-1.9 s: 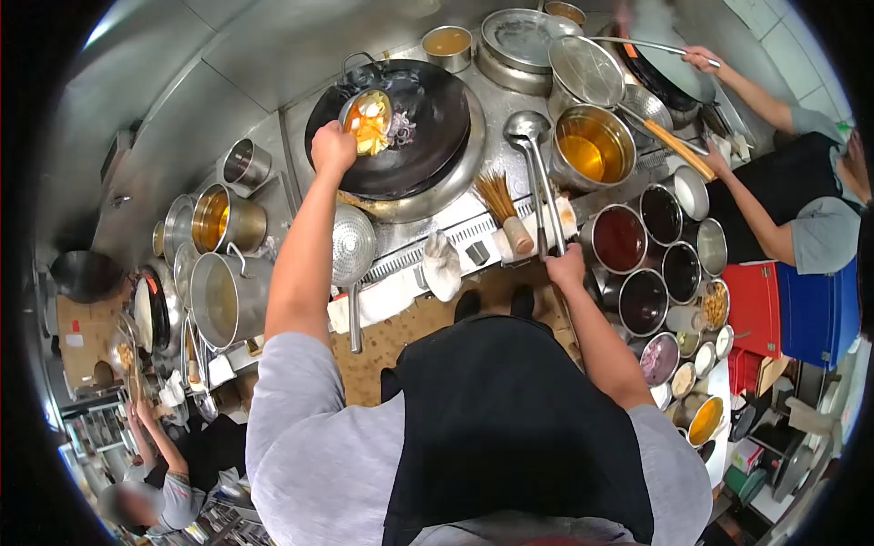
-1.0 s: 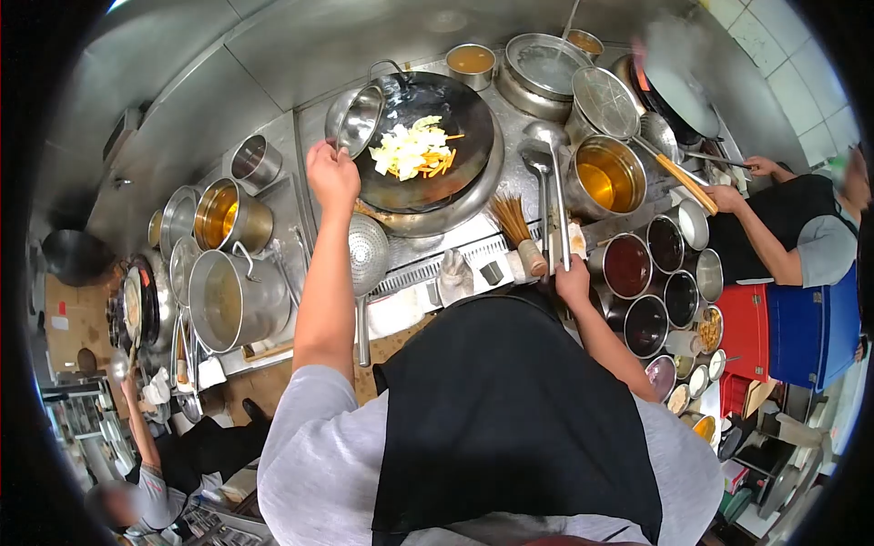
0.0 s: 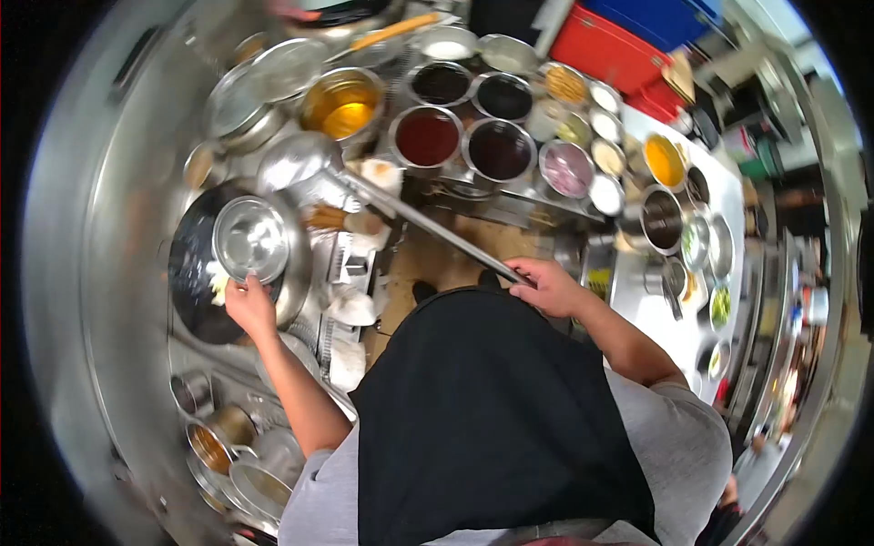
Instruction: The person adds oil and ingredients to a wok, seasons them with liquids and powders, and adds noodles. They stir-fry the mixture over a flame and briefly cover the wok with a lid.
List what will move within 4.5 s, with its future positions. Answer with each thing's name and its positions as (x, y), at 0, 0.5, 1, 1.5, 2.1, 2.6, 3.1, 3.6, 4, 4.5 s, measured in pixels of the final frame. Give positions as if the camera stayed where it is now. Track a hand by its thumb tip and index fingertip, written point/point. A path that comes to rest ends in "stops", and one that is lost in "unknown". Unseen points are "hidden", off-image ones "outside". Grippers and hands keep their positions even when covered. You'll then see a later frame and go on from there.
small steel mixing bowl: (251, 240) (506, 188) (465, 201) (287, 282) (221, 365) (328, 286) (674, 333) (701, 362) hidden hidden
long-handled steel ladle: (389, 205) (558, 194) (559, 189) (341, 216) (258, 281) (432, 298) (657, 361) (613, 332) (382, 278) (270, 314)
left hand: (252, 273)/(252, 274) (431, 219)/(431, 217) (415, 234)/(416, 232) (335, 280)/(336, 276) (299, 345)/(299, 341) (322, 288)/(319, 283) (582, 295)/(582, 291) (551, 320)/(553, 315) (328, 308)/(306, 297) (255, 318)/(262, 327)
right hand: (513, 293)/(499, 266) (578, 290)/(577, 255) (601, 278)/(582, 251) (471, 287)/(436, 259) (340, 306)/(314, 277) (526, 374)/(486, 317) (651, 456)/(660, 414) (637, 427)/(634, 383) (534, 364)/(495, 306) (353, 294)/(300, 287)

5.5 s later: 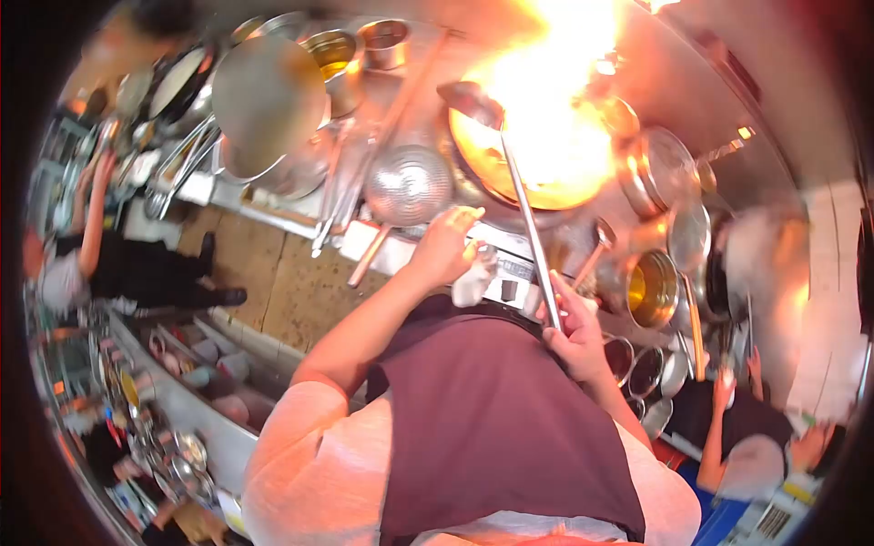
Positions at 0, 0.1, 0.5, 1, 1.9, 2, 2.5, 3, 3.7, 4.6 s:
long-handled steel ladle: (516, 184) (429, 144) (289, 150) (277, 146) (618, 173) (649, 181) (689, 203) (680, 205) (614, 197) (667, 309)
left hand: (481, 241)/(479, 214) (435, 252)/(430, 229) (360, 274)/(350, 257) (346, 259)/(338, 242) (494, 246)/(499, 226) (498, 248)/(503, 229) (487, 249)/(488, 231) (510, 217)/(515, 193) (526, 209)/(515, 212) (530, 286)/(540, 265)
right hand: (551, 333)/(555, 273) (510, 302)/(497, 232) (323, 201)/(320, 158) (337, 128)/(317, 135) (607, 242)/(619, 207) (629, 231)/(647, 207) (685, 211)/(681, 208) (702, 254)/(690, 236) (608, 279)/(615, 242) (594, 382)/(631, 356)

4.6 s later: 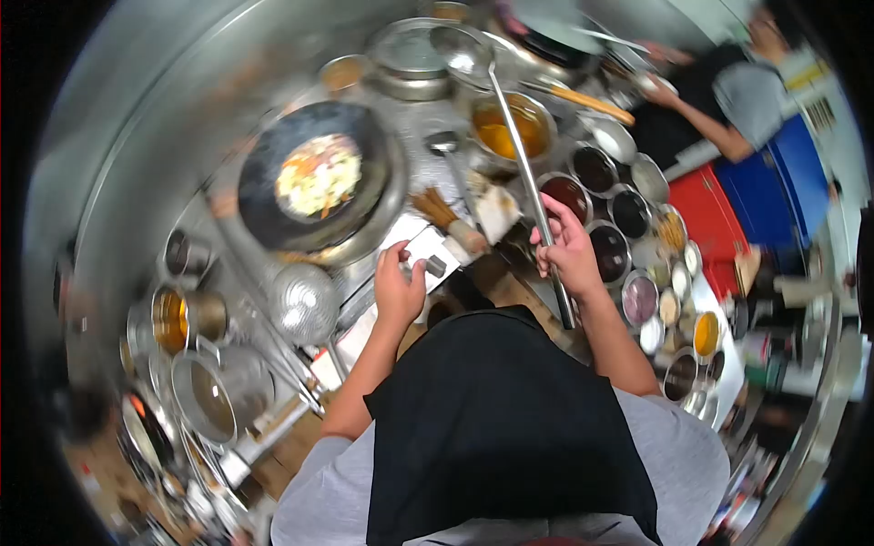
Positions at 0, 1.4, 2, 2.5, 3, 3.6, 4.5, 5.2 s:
long-handled steel ladle: (512, 136) (664, 218) (402, 172) (466, 188) (709, 282) (708, 280) (684, 253) (695, 258)
small dark sauce bottle: hidden hidden hidden hidden (673, 224) (686, 203) (605, 199) (560, 208)
left hand: (419, 262)/(406, 242) (589, 224)/(584, 191) (387, 247)/(351, 218) (467, 243)/(451, 213) (651, 227)/(652, 207) (686, 214)/(685, 192) (614, 214)/(601, 192) (567, 225)/(556, 199)
right hand: (542, 254)/(541, 198) (667, 306)/(667, 267) (466, 244)/(457, 207) (531, 292)/(512, 237) (687, 368)/(697, 336) (699, 355)/(702, 326) (703, 324)/(696, 292) (712, 337)/(704, 306)

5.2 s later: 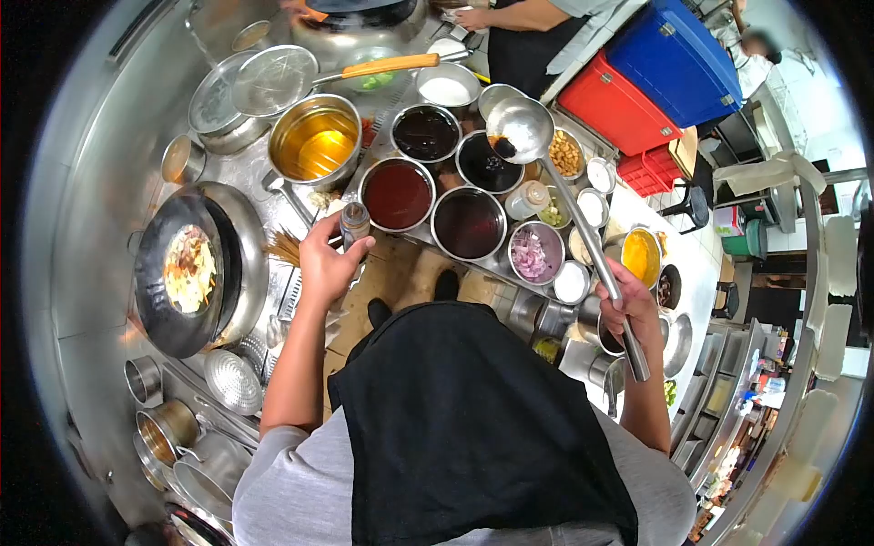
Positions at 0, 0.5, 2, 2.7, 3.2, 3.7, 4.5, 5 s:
long-handled steel ladle: (567, 202) (417, 219) (199, 364) (220, 292) (529, 230) (635, 252) (585, 183) (574, 175)
small dark sauce bottle: (355, 225) (262, 307) (216, 374) (257, 351) (452, 196) (546, 160) stops
left hand: (368, 242)/(348, 217) (275, 318)/(255, 303) (209, 363)/(216, 368) (273, 360)/(254, 344) (464, 208)/(453, 180) (550, 175)/(550, 153) (573, 195)/(575, 196) (549, 180)/(552, 187)
right hand: (618, 305)/(602, 258) (523, 350)/(501, 288) (270, 390)/(246, 359) (283, 328)/(256, 303) (553, 383)/(540, 319) (623, 360)/(619, 318) (585, 268)/(589, 268) (600, 258)/(601, 255)

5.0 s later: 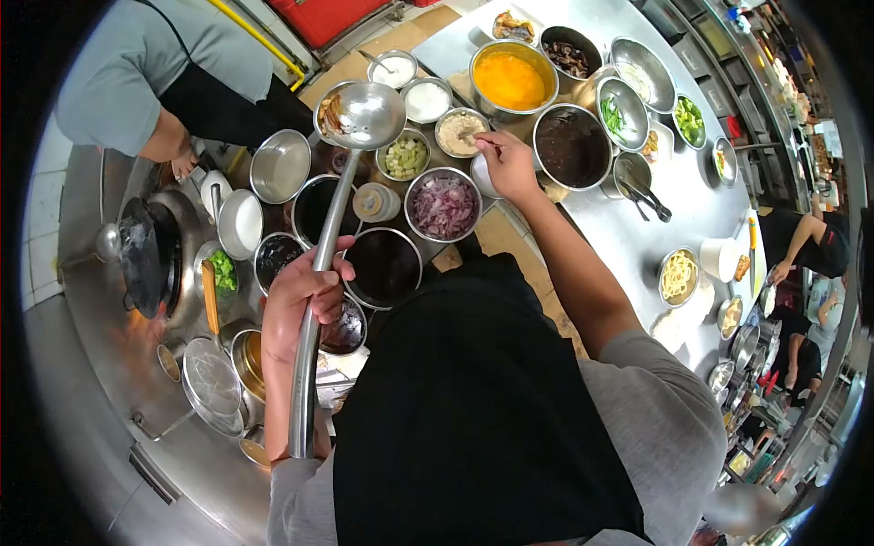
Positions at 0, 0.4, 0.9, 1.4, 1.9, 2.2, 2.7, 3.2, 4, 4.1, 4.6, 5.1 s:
long-handled steel ladle: (337, 212) (336, 213) (346, 214) (353, 214) (345, 212) (343, 210) (322, 204) (331, 182) (322, 174) (329, 177) (333, 234) (298, 436)
small metal seasoning spoon: (471, 138) (475, 134) (489, 138) (474, 126) (483, 137) (434, 110) (436, 107) (416, 83) (404, 74) (387, 86) (459, 131) hidden
left hand: (330, 277)/(348, 241) (327, 276)/(345, 242) (331, 268)/(349, 238) (340, 266)/(362, 234) (332, 263)/(352, 231) (331, 262)/(351, 231) (314, 261)/(330, 225) (321, 232)/(338, 203) (322, 208)/(333, 181) (329, 203)/(341, 176) (339, 310)/(345, 251) (329, 440)/(298, 411)
right hand: (480, 143)/(478, 138) (490, 133)/(486, 131) (507, 134)/(496, 133) (489, 130)/(486, 128) (501, 131)/(492, 131) (468, 111)/(459, 110) (452, 101)/(443, 105) (430, 80)/(421, 81) (427, 65)/(417, 68) (414, 66)/(406, 68) (462, 133)/(464, 119) (388, 478)/(377, 469)

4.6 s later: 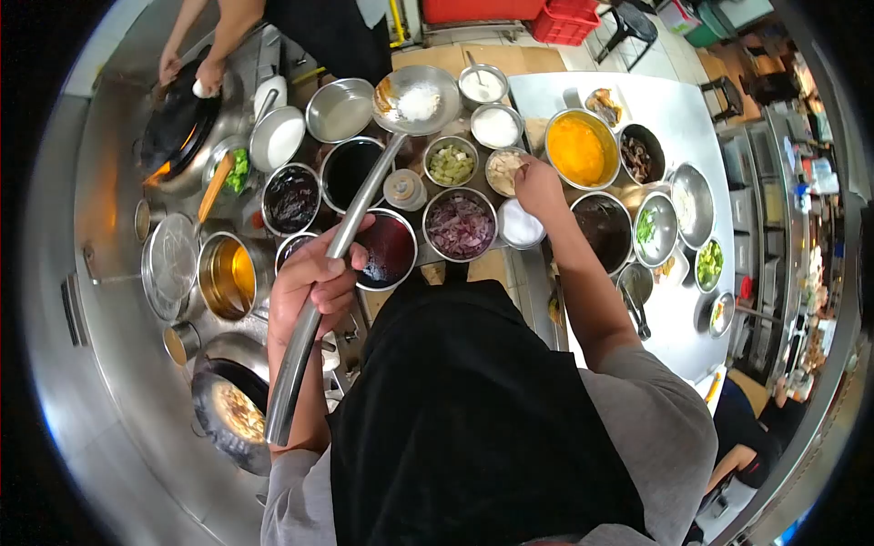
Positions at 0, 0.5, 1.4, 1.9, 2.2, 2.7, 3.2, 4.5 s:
long-handled steel ladle: (365, 198) (230, 354) (236, 421) (237, 426) (264, 452) (253, 456) (277, 428) (635, 462)
black two-handled wok: (235, 414) (235, 414) (245, 462) (255, 516) (255, 516) (255, 516) (255, 516) hidden
left hand: (334, 265)/(365, 217) (257, 373)/(244, 333) (275, 450)/(280, 449) (337, 484)/(325, 480) (325, 496)/(312, 494) (324, 494)/(310, 489) (318, 469)/(302, 461) (590, 429)/(593, 412)
right hand: (513, 173)/(521, 161) (294, 435)/(286, 422) (277, 419)/(255, 409) (269, 418)/(247, 416) (273, 442)/(278, 445) (294, 450)/(269, 441) (301, 432)/(274, 422) (600, 511)/(601, 489)

